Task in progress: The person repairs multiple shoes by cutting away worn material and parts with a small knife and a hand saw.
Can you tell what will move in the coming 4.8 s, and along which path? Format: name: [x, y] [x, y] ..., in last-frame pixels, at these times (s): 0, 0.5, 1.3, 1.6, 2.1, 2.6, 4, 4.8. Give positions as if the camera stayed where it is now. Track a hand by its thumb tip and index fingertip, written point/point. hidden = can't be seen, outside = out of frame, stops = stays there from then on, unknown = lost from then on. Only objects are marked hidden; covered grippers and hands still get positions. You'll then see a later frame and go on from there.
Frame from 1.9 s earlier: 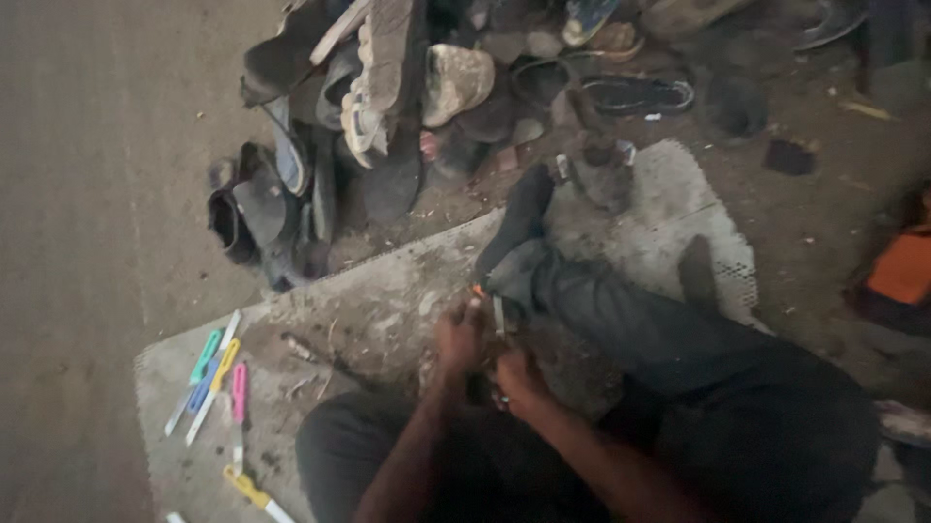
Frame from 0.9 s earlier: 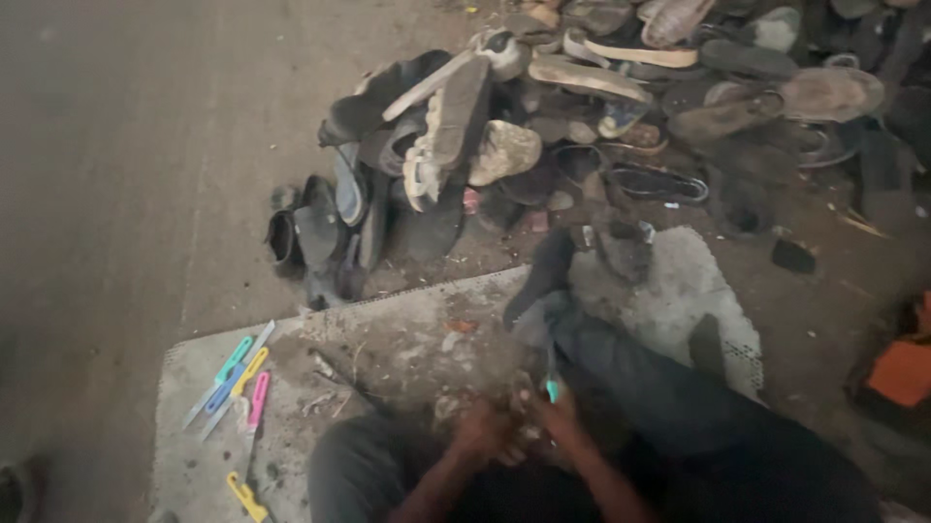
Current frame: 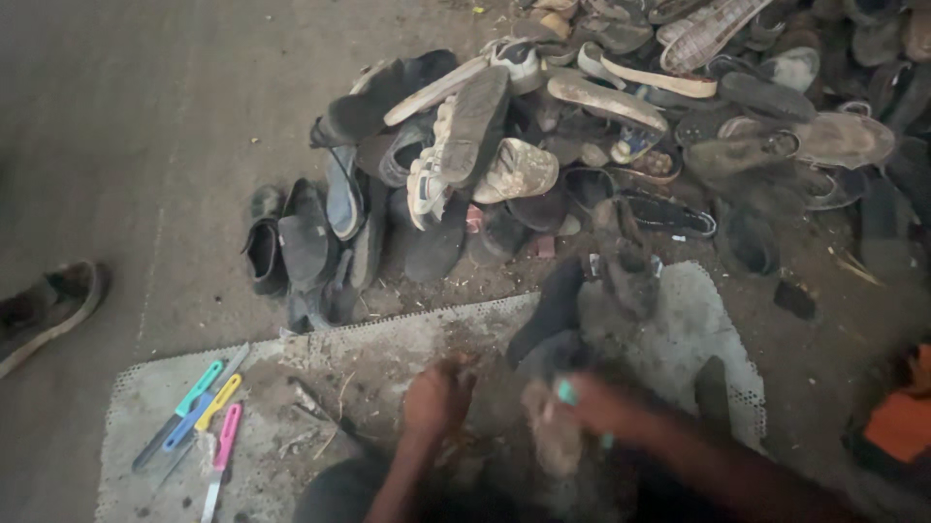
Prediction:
teal-handled knife: [567, 392] [646, 228] [472, 344] [544, 445] [553, 429] [553, 425] [519, 401] [510, 410]
dusty brown shoe: [627, 266] [622, 252] [436, 375] [464, 387] [478, 368] [497, 367] [503, 382] [496, 386]
left hand: [474, 376]/[462, 363] [488, 372]/[474, 368] [399, 368]/[391, 349] [434, 377]/[405, 374] [474, 374]/[459, 351] [485, 364]/[484, 347] [509, 385]/[491, 371] [494, 378]/[486, 363]
right hand: [550, 395]/[554, 395] [633, 230]/[656, 228] [456, 351]/[468, 343] [535, 443]/[535, 426] [558, 441]/[556, 420] [554, 438]/[553, 422] [523, 409]/[522, 407] [506, 418]/[503, 416]

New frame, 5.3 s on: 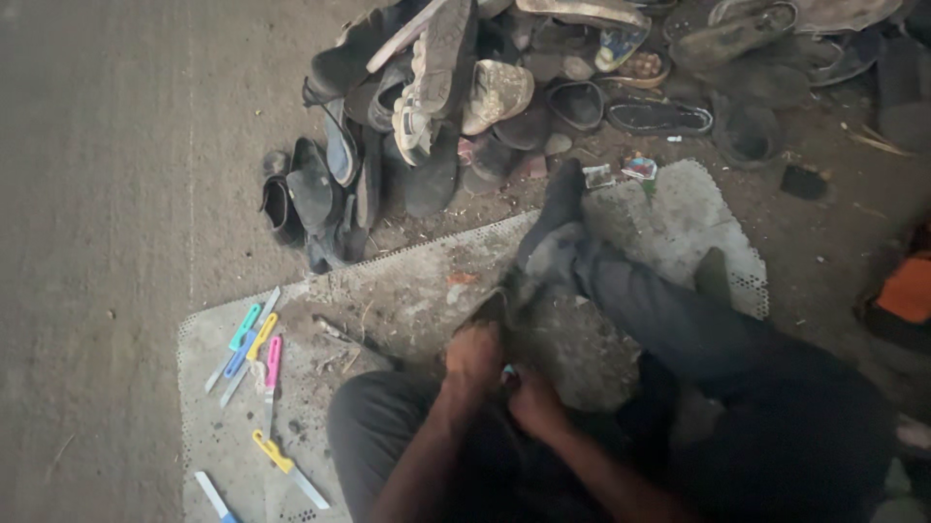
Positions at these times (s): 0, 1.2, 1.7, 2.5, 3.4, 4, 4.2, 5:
teal-handled knife: [508, 372] [548, 381] [535, 383] [587, 380] [763, 385] [552, 389] [553, 357] [540, 368]
dusty brown shoe: [487, 323] [527, 322] [509, 318] [514, 307] [508, 296] [544, 307] stops
left hand: [502, 365]/[493, 331] [518, 323]/[524, 317] [477, 327]/[482, 319] [503, 339]/[505, 329] [513, 322]/[511, 320] [552, 320]/[553, 316] stops
right hand: [509, 379]/[510, 374] [551, 398]/[555, 393] [536, 394]/[541, 389] [595, 395]/[597, 383] [600, 359]/[605, 359] [542, 411]/[544, 413] [533, 380]/[536, 383] [515, 364]/[521, 371]

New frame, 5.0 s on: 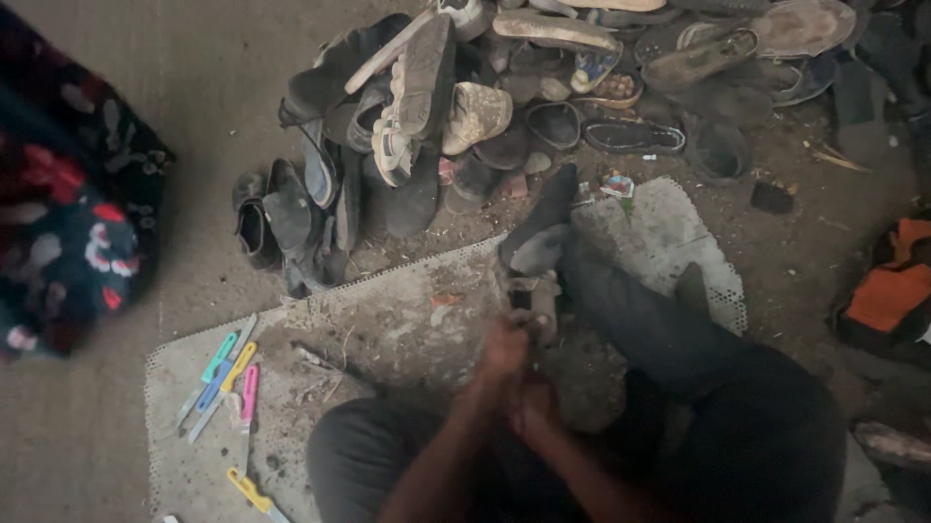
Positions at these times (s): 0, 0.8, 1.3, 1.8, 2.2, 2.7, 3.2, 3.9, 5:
teal-handled knife: [529, 375] [542, 377] [537, 355] [525, 363] [512, 353] [511, 378] [529, 374] [535, 359] [514, 340]
dusty brown shoe: [529, 311] [533, 323] [511, 350] [485, 349] [481, 336] [486, 331] [500, 326] [491, 311] [488, 314]
left hand: [536, 329]/[539, 324] [513, 353]/[516, 339] [502, 336]/[498, 318] [494, 328]/[490, 314] [490, 314]/[488, 307] [478, 311]/[481, 314] [496, 299]/[488, 297] [505, 347]/[497, 336] [495, 354]/[486, 335]
right hand: [505, 371]/[511, 378] [539, 377]/[525, 399] [535, 355]/[535, 358] [520, 369]/[525, 371] [508, 352]/[512, 362] [505, 379]/[507, 377] [525, 377]/[523, 366] [540, 366]/[546, 354] [515, 342]/[519, 343]

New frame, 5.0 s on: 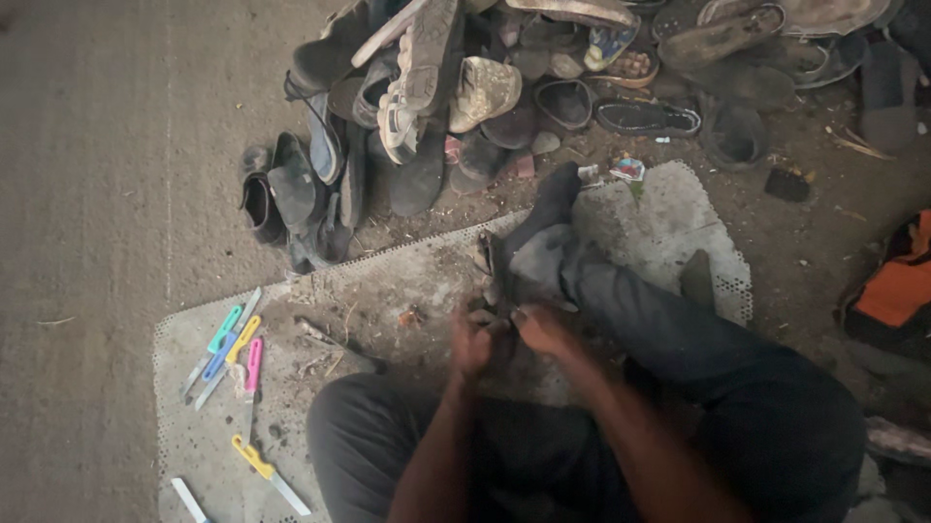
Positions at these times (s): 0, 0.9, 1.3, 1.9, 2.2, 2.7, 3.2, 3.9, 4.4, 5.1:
teal-handled knife: [518, 315] [538, 385] [542, 387] [536, 460] [562, 419] [552, 388] [503, 291] [543, 373] [604, 374] [549, 308]
dusty brown shoe: [495, 288] [501, 306] [508, 307] [514, 320] [508, 299] [505, 293] [483, 290] [500, 310] [500, 310] [517, 310]
cut brown shoe upper: hidden hidden hidden hidden [478, 294] [456, 273] [478, 294] [444, 347] [422, 373] [468, 310]
left hand: [499, 328]/[491, 308] [508, 329]/[512, 317] [505, 319]/[512, 324] [512, 322]/[501, 331] [500, 317]/[480, 314] [485, 295]/[462, 295] [482, 310]/[476, 317] [462, 346]/[455, 361] [447, 375]/[445, 386] [504, 340]/[483, 328]
right hand: [518, 317]/[522, 319] [539, 414]/[537, 415] [536, 397]/[534, 414] [533, 464]/[536, 478] [560, 435]/[562, 431] [558, 401]/[548, 379] [513, 311]/[501, 295] [550, 379]/[532, 357] [605, 383]/[600, 373] [538, 325]/[542, 320]

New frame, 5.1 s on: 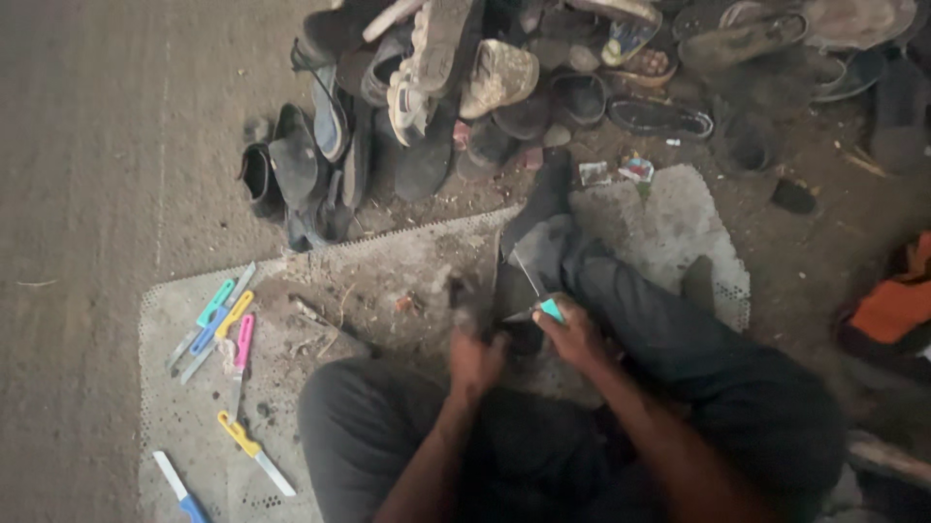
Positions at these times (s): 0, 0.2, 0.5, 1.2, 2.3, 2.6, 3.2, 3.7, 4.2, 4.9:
teal-handled knife: [547, 305] [533, 323] [608, 291] [520, 340] [464, 166] [498, 276] [541, 354] [593, 328] [559, 344] [550, 340]
dusty brown shoe: [516, 305] [521, 312] [535, 291] [534, 302] hidden hidden hidden hidden hidden hidden
cut brown shoe upper: [465, 302] [483, 317] [419, 305] hidden hidden hidden hidden hidden hidden hidden
dark grey shoe: [489, 144] [489, 144] [489, 144] [489, 144] [479, 141] [500, 226] [506, 282] [491, 287] [483, 282] [487, 277]
black sneaker with yellow stripes: [524, 116] [524, 116] [524, 116] [524, 116] [524, 116] [493, 149] [463, 224] stops
left hand: [499, 335]/[479, 321] [501, 345]/[500, 335] [428, 322]/[424, 314] [425, 276]/[428, 267] [411, 243]/[407, 243] [364, 239]/[369, 240] [452, 303]/[464, 279] [460, 309]/[459, 285] [473, 306]/[475, 273] [489, 301]/[488, 294]
right hand: [535, 322]/[540, 317] [526, 332]/[528, 325] [583, 307]/[577, 300] [526, 358]/[530, 339] [479, 177]/[480, 163] [497, 284]/[495, 257] [554, 359]/[539, 342] [579, 340]/[577, 339] [565, 358]/[563, 344] [549, 356]/[549, 331]

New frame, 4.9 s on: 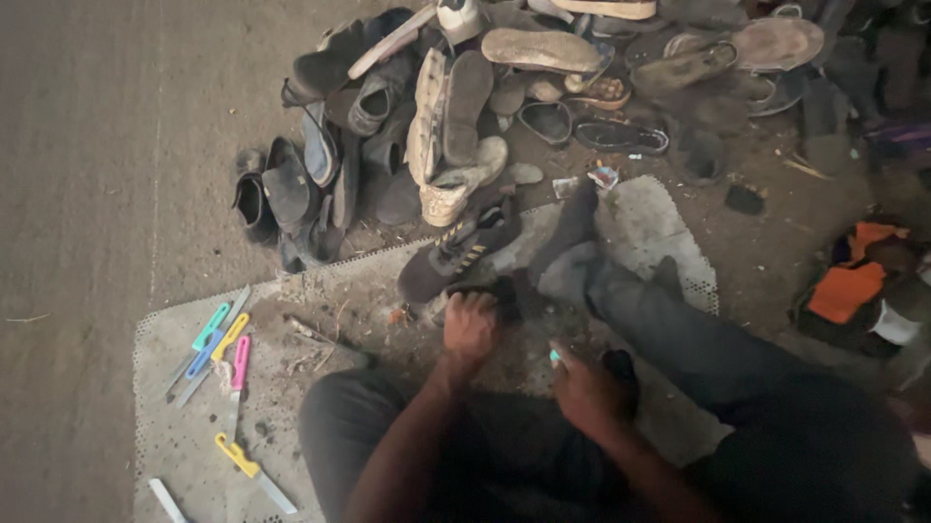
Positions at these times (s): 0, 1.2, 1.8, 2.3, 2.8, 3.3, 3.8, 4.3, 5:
teal-handled knife: [554, 354] [517, 345] [503, 377] [496, 393] [512, 394] [526, 395] [540, 396] [552, 359] [539, 323]
dark grey shoe: [489, 301] [507, 303] [511, 303] [521, 309] [536, 303] [551, 298] [557, 303] [575, 300] [519, 304]
left hand: [493, 323]/[491, 317] [497, 338]/[500, 312] [493, 333]/[500, 317] [487, 330]/[493, 307] [532, 323]/[527, 327] [554, 316]/[546, 317] [547, 293]/[557, 301] [549, 327]/[561, 306] [527, 320]/[531, 305]
right hand: [555, 368]/[552, 346] [521, 359]/[515, 361] [504, 378]/[495, 381] [495, 392]/[496, 384] [530, 351]/[533, 340] [537, 385]/[539, 377] [532, 393]/[547, 379] [538, 363]/[546, 353] [542, 333]/[539, 329]

